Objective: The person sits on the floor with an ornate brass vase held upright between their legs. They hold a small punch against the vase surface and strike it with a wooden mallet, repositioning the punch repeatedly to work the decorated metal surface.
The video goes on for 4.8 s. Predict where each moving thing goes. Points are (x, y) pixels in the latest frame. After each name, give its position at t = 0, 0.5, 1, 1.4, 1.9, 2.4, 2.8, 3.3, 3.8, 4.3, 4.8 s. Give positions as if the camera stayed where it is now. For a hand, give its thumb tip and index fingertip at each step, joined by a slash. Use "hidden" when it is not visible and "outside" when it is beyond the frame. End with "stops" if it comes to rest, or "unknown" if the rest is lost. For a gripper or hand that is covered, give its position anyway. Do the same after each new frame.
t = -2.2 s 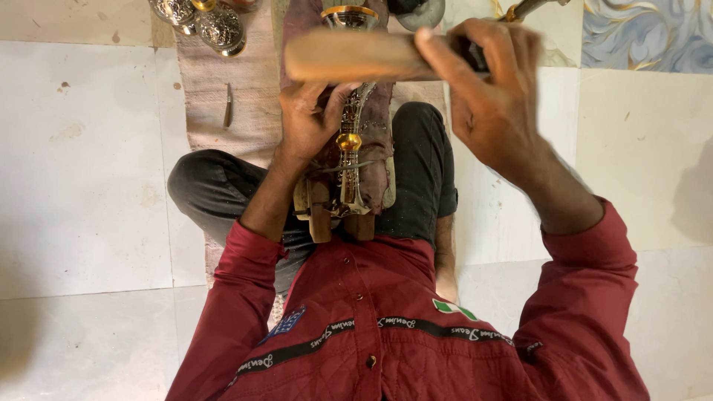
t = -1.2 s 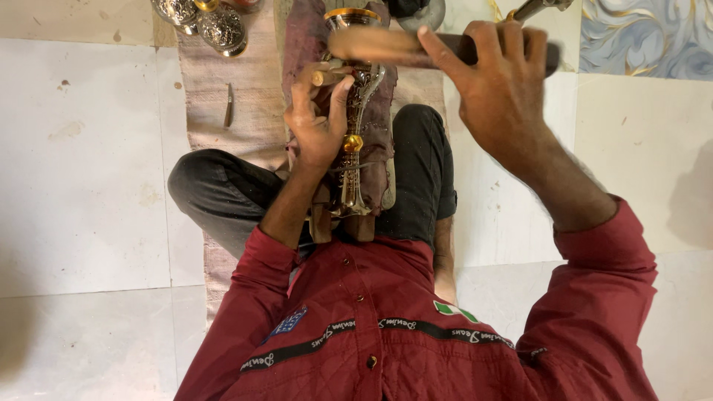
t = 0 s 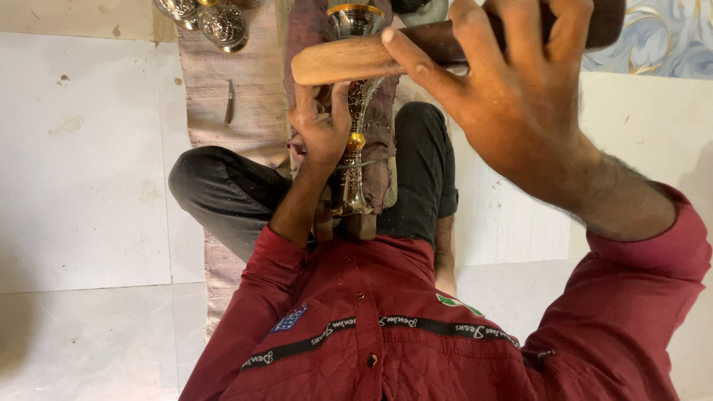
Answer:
flat wooden mallet stick: (451, 42) (413, 50) (448, 39) (426, 43) (433, 45) (440, 89) (431, 101) (468, 71) (496, 53) (431, 95) (479, 58)
small metal punch: hidden hidden hidden hidden (309, 70) (381, 9) (409, 28) (406, 34) stops
left hand: (342, 82)/(329, 70) (342, 82)/(330, 74) (343, 81)/(333, 73) (345, 82)/(333, 70) (325, 70)/(294, 47) (380, 32)/outside (392, 51)/(422, 19) (391, 55)/(420, 35) (387, 58)/(413, 30) (387, 54)/(415, 34) (392, 57)/(414, 33)
right hand: (452, 77)/(412, 48) (447, 76)/(406, 44) (450, 72)/(403, 44) (454, 59)/(404, 36) (482, 59)/(442, 31) (437, 137)/(448, 92) (435, 144)/(442, 99) (457, 121)/(476, 78) (473, 107)/(499, 51) (460, 128)/(460, 86) (480, 99)/(506, 45)

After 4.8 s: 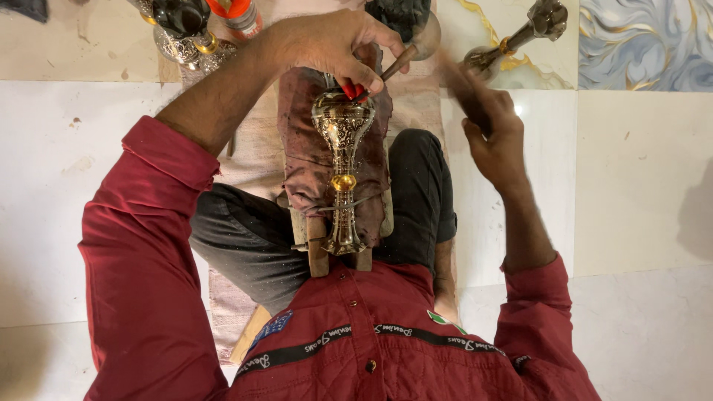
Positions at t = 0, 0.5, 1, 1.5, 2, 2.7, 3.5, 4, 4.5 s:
flat wooden mallet stick: (461, 85) (462, 69) (439, 107) (497, 59) (503, 54) (441, 105) (485, 43) (467, 58) (500, 32)
small metal punch: (390, 71) (389, 63) (388, 66) (390, 66) (388, 59) (388, 57) (382, 51) stops
left hand: (379, 91)/(399, 68) (376, 88)/(393, 60) (378, 88)/(403, 63) (380, 89)/(405, 63) (377, 85)/(400, 57) (375, 85)/(403, 60) (375, 76)/(398, 48) (370, 75)/(391, 48) (367, 77)/(393, 51)
right hand: (466, 121)/(486, 72) (478, 107)/(484, 59) (462, 139)/(450, 95) (486, 109)/(499, 67) (486, 97)/(505, 43) (465, 130)/(457, 88) (498, 82)/(507, 30) (493, 102)/(484, 51) (489, 78)/(498, 19)

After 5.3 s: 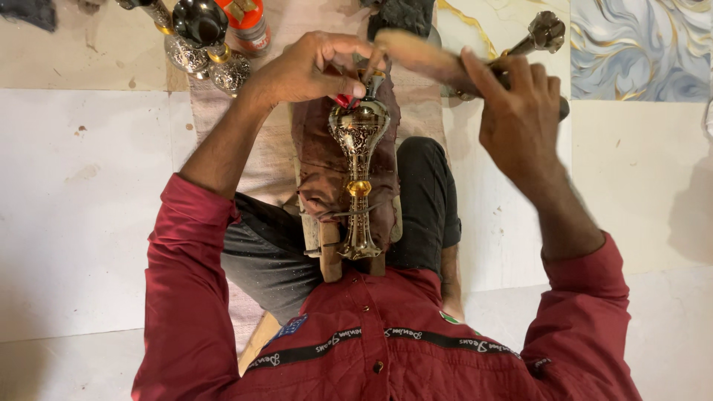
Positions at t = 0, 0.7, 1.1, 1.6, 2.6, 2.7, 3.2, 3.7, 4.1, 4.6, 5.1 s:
flat wooden mallet stick: (466, 74) (410, 140) (405, 137) (450, 100) (448, 85) (443, 85) (468, 78) (436, 95) (415, 105) (452, 56) (472, 37)
small metal punch: (371, 67) (397, 77) (387, 81) (389, 79) (392, 72) (392, 71) (388, 69) (387, 56) (373, 53) (372, 48) (376, 48)
left hand: (365, 93)/(382, 65) (383, 94)/(402, 69) (376, 98)/(395, 63) (375, 97)/(393, 71) (377, 91)/(395, 69) (376, 92)/(396, 67) (373, 91)/(391, 60) (372, 80)/(388, 45) (363, 81)/(375, 43) (366, 78)/(374, 36) (369, 77)/(376, 40)
right hand: (490, 95)/(472, 50) (423, 174)/(424, 136) (424, 169)/(418, 133) (441, 133)/(457, 93) (436, 127)/(455, 84) (442, 124)/(460, 80) (451, 115)/(466, 74) (443, 135)/(448, 90) (433, 143)/(427, 101) (464, 96)/(461, 50) (476, 77)/(479, 28)

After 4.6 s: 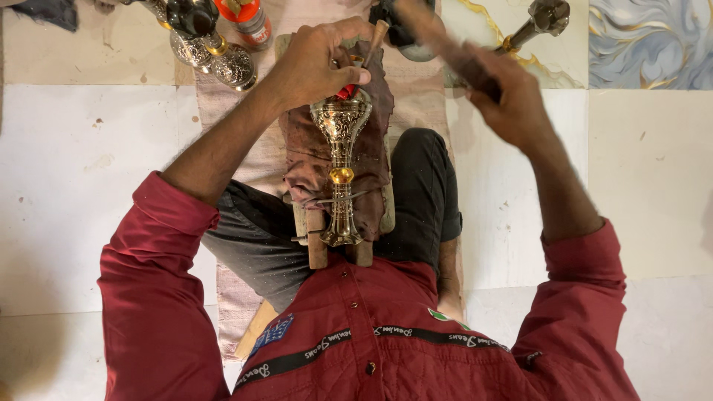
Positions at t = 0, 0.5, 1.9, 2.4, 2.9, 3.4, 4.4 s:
flat wooden mallet stick: (455, 56) (475, 36) (460, 43) (486, 39) (496, 46) (442, 89) (486, 27)
small metal punch: (372, 49) (376, 49) (381, 52) (385, 54) (387, 56) (374, 47) (376, 50)
left hand: (366, 79)/(374, 38) (369, 78)/(376, 41) (372, 79)/(385, 39) (375, 81)/(385, 45) (377, 82)/(389, 49) (372, 77)/(379, 40) (372, 78)/(382, 39)
right hand: (468, 96)/(463, 50) (480, 77)/(481, 27) (482, 76)/(483, 28) (479, 76)/(487, 27) (477, 79)/(494, 32) (468, 108)/(459, 66) (484, 61)/(491, 13)

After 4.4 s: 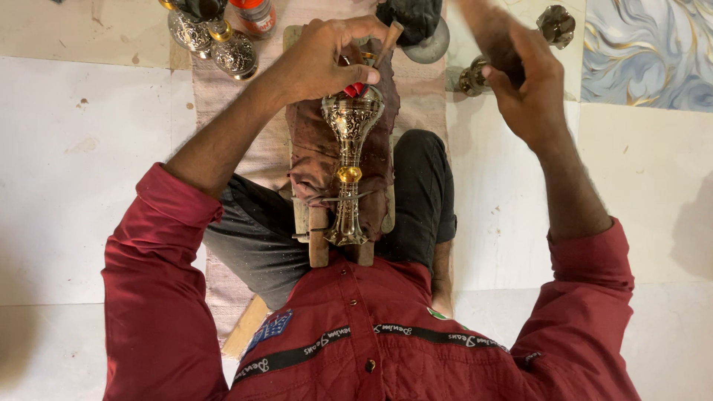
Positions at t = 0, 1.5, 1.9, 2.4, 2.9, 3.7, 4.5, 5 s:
flat wooden mallet stick: (492, 36) (487, 47) (451, 94) (467, 33) (500, 31) (473, 30) (467, 48) (461, 68)
small metal punch: (383, 50) (389, 56) (375, 46) (375, 48) (379, 50) (382, 51) (383, 55) (367, 46)
left hand: (377, 79)/(390, 40) (379, 79)/(395, 38) (371, 77)/(381, 35) (371, 77)/(383, 36) (373, 78)/(385, 40) (372, 79)/(388, 44) (377, 78)/(395, 46) (367, 72)/(374, 33)
right hand: (488, 69)/(498, 23) (485, 80)/(497, 30) (470, 108)/(459, 67) (491, 66)/(490, 18) (494, 62)/(498, 13) (493, 64)/(496, 10) (492, 74)/(500, 36) (477, 82)/(461, 48)

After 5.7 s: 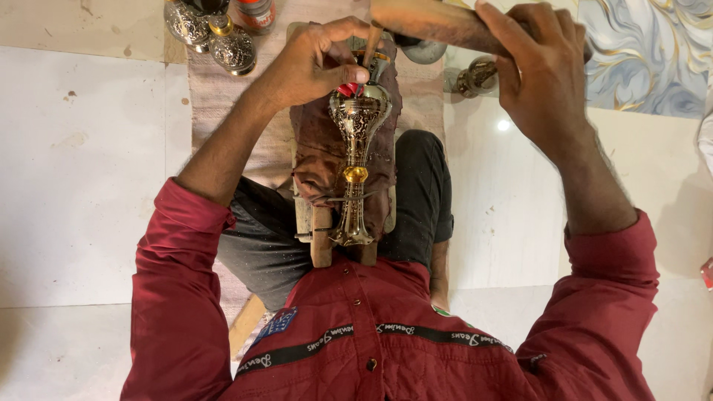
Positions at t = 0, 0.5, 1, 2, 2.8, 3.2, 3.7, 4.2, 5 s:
flat wooden mallet stick: (474, 30) (500, 26) (504, 31) (476, 39) (451, 67) (422, 127) (420, 127) (436, 111) (492, 50)
small metal punch: (370, 50) (372, 51) (375, 53) (379, 56) (365, 36) (374, 36) (388, 44) (403, 47) (404, 43)
left hand: (367, 79)/(378, 39) (367, 79)/(380, 38) (368, 80)/(383, 42) (372, 82)/(390, 53) (360, 63)/(372, 29) (372, 70)/(381, 25) (385, 73)/(389, 42) (394, 71)/(407, 33) (399, 70)/(408, 30)
right hand: (494, 57)/(489, 6) (497, 56)/(500, 1) (488, 57)/(495, 11) (496, 68)/(493, 23) (472, 106)/(472, 58) (424, 164)/(435, 128) (423, 163)/(434, 125) (448, 147)/(444, 106) (488, 92)/(501, 43)

